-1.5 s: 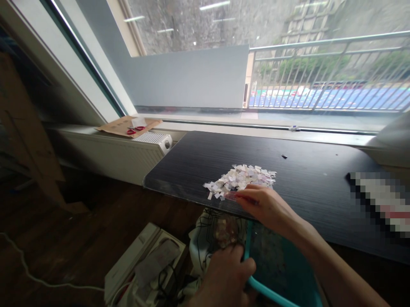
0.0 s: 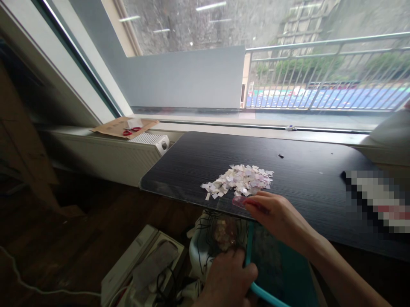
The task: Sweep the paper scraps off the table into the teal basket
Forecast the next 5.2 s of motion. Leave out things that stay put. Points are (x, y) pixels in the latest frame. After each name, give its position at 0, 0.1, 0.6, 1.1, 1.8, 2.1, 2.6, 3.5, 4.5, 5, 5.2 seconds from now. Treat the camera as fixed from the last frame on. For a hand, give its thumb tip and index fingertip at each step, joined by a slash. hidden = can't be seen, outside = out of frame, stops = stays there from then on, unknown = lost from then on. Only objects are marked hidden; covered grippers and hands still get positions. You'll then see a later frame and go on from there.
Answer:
translucent red protractor: (242, 202) (245, 194) (249, 193) (253, 192) (244, 197) (254, 195) (252, 194) (277, 194) (304, 200) (296, 188) (296, 203)
white paper scrap: hidden hidden hidden hidden hidden hidden hidden hidden (281, 187) (284, 190) (283, 204)
right hand: (247, 203)/(244, 209) (250, 198)/(247, 203) (251, 195)/(249, 201) (254, 193)/(251, 194) (248, 197)/(244, 198) (256, 195)/(254, 198) (254, 195)/(252, 200) (278, 195)/(275, 200) (308, 199)/(304, 206) (302, 190)/(297, 195) (304, 202)/(299, 209)

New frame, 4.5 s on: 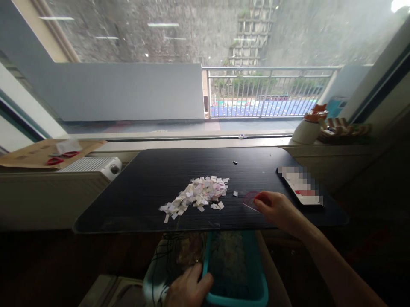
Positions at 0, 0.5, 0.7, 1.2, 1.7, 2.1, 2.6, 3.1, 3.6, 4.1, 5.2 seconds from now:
translucent red protractor: (252, 201) (247, 191) (247, 205) (246, 222) (237, 206) (246, 204) (250, 207) (241, 202) (234, 206) (229, 205) (249, 213)
white paper scrap: (235, 194) (238, 195) (238, 209) (238, 225) stops
right hand: (254, 200)/(253, 206) (250, 192)/(249, 198) (251, 203)/(250, 210) (251, 219)/(250, 228) (242, 204)/(244, 212) (250, 205)/(251, 213) (252, 206)/(254, 214) (245, 203)/(246, 211) (238, 205)/(241, 214) (234, 205)/(236, 213) (254, 217)/(253, 223)

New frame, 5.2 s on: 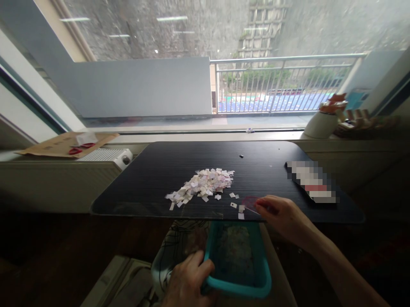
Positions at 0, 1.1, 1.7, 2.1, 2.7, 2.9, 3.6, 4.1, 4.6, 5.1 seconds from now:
translucent red protractor: (253, 205) (235, 198) (241, 202) (246, 211) (249, 211) (242, 193) (231, 197) (231, 196) (240, 185) (256, 190)
left hand: (206, 285)/(210, 280) (208, 290)/(211, 280) (209, 289)/(211, 280) (210, 286)/(212, 279) (210, 287)/(212, 280) (211, 292)/(213, 282) (212, 293)/(214, 281) (216, 297)/(216, 281) (217, 298)/(215, 285) (216, 295)/(216, 280)
right hand: (258, 209)/(257, 215) (242, 200)/(242, 207) (243, 200)/(246, 210) (252, 211)/(254, 222) (253, 210)/(254, 219) (244, 196)/(246, 204) (234, 197)/(235, 201) (234, 197)/(233, 189) (246, 186)/(245, 174) (227, 200)/(222, 201)

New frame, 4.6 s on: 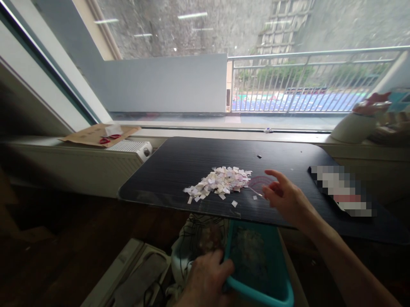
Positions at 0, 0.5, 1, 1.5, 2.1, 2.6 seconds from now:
translucent red protractor: (259, 185) (277, 192) stops
left hand: (229, 295)/(227, 282) (227, 292)/(229, 278) (224, 295)/(227, 280) (229, 283)/(227, 278) stops
right hand: (265, 187)/(264, 175) (245, 200)/(239, 200) (239, 204)/(238, 208) (251, 199)/(246, 194) (254, 199)/(244, 198) (277, 198)/(280, 184)

